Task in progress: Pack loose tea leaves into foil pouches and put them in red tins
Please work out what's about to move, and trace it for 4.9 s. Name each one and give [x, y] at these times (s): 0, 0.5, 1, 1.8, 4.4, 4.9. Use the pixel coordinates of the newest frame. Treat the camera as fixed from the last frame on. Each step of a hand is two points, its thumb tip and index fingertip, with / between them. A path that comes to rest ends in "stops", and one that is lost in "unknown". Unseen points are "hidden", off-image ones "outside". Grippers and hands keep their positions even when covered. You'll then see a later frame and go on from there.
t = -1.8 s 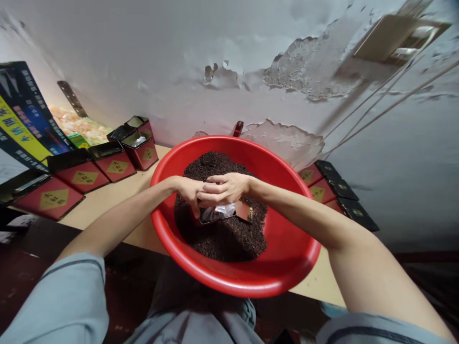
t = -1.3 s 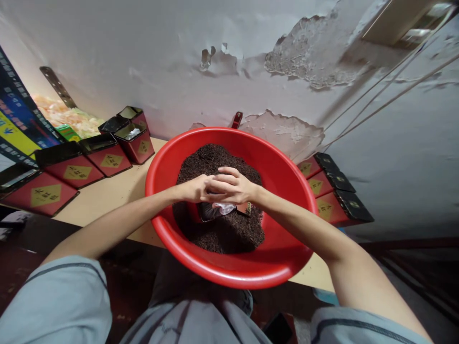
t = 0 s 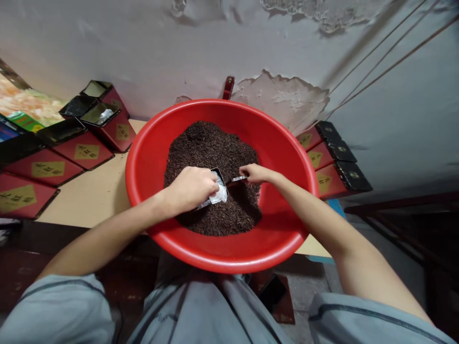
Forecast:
red tea tin: [214, 187] [211, 189] [211, 189] [200, 187] [360, 210] [344, 209]
black and gold tin lid: [237, 180] [240, 157] [229, 162] [239, 155] [386, 207] [371, 207]
tea-filled plastic pouch: [217, 191] [217, 190] [216, 186] [205, 184] hidden hidden
left hand: [213, 190]/[208, 194] [215, 182]/[213, 182] [215, 183]/[211, 183] [215, 207]/[212, 187] [387, 237]/[394, 228] [399, 248]/[400, 229]
right hand: [243, 183]/[243, 180] [241, 169]/[236, 155] [237, 166]/[225, 150] [238, 176]/[226, 151] unknown

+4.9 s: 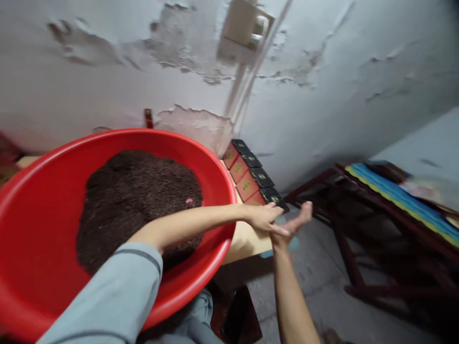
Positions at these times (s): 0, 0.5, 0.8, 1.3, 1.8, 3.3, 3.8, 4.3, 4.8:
red tea tin: outside outside outside outside [145, 144] [175, 151] [136, 237] [117, 229] [112, 233]
translucent plastic liner bag: hidden hidden hidden hidden hidden [118, 163] [114, 165] [117, 158] [128, 171]
left hand: [285, 232]/[286, 216] [6, 169]/[28, 170] outside outside [91, 184]/[103, 183] [114, 179]/[117, 174] [107, 179]/[107, 173] [119, 172]/[120, 161] [130, 176]/[132, 161]

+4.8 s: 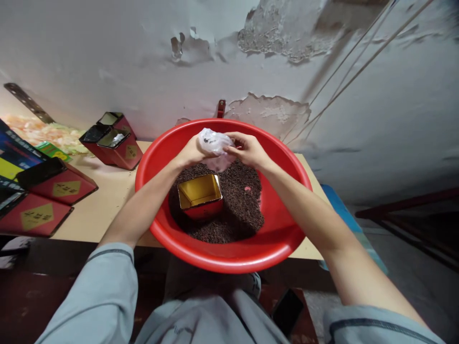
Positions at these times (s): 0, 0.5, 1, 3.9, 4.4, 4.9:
red tea tin: [201, 197] [201, 197] [201, 197] [195, 208] [192, 206] [180, 204]
translucent plastic liner bag: [217, 149] [213, 153] [215, 149] hidden hidden [197, 186]
left hand: [220, 154]/[219, 141] [194, 147]/[187, 143] unknown
right hand: [224, 148]/[223, 131] [234, 147]/[238, 151] [240, 150]/[248, 151] unknown

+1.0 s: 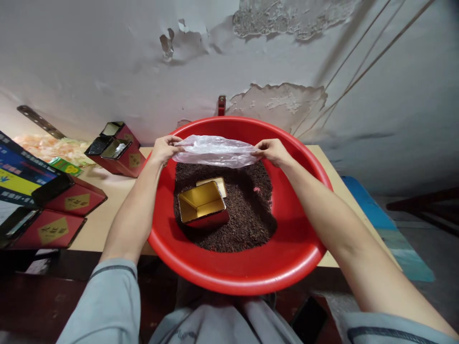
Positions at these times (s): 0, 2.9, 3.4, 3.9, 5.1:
red tea tin: [203, 206] [198, 220] [194, 217] [180, 219] [199, 218]
translucent plastic liner bag: [217, 151] hidden hidden [195, 200] [196, 187]

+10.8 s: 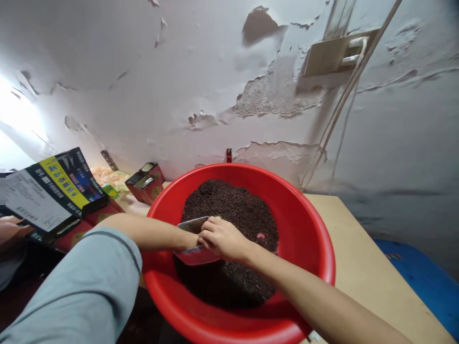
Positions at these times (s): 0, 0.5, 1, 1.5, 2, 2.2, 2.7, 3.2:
red tea tin: [199, 244] [198, 240] [203, 241] [205, 258] [208, 247] [204, 248] [214, 256] [202, 250]
black and gold tin lid: hidden hidden hidden [193, 218] [193, 218] [193, 218] [206, 218] [253, 201]
translucent plastic liner bag: [195, 239] [196, 236] [203, 236] [204, 257] [207, 246] [204, 247] [214, 252] [203, 248]
right hand: [200, 239]/[203, 241] [202, 238]/[208, 241] [210, 240]/[217, 244] [218, 268]/[228, 267] [223, 221]/[217, 215] [235, 206]/[234, 191] [239, 207]/[239, 202] [263, 203]/[266, 204]

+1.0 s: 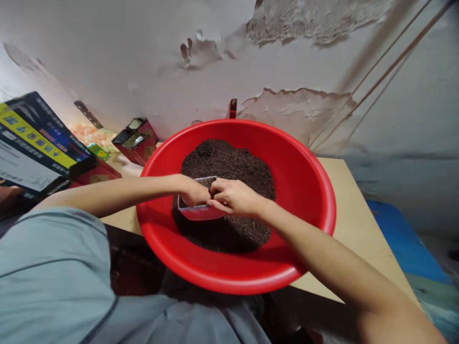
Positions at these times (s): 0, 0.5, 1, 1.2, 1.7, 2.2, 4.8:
red tea tin: [201, 203] [203, 217] [206, 209] [202, 209] [211, 214] [200, 211] [211, 189]
black and gold tin lid: hidden [189, 180] [189, 180] [189, 180] [203, 181] [257, 162] [224, 144]
translucent plastic liner bag: [200, 199] [202, 216] [205, 208] [202, 208] [211, 211] [200, 209] [214, 184]
left hand: [201, 207]/[207, 208] [216, 190]/[219, 186] [199, 191]/[191, 193] [203, 179]/[198, 184] [205, 178]/[207, 177] [205, 190]/[215, 180] [212, 162]/[217, 156]
right hand: [208, 202]/[216, 205] [216, 227]/[226, 226] [222, 183]/[216, 177] [236, 168]/[236, 151] [240, 169]/[240, 164] [266, 165]/[269, 165] [236, 152]/[235, 141]

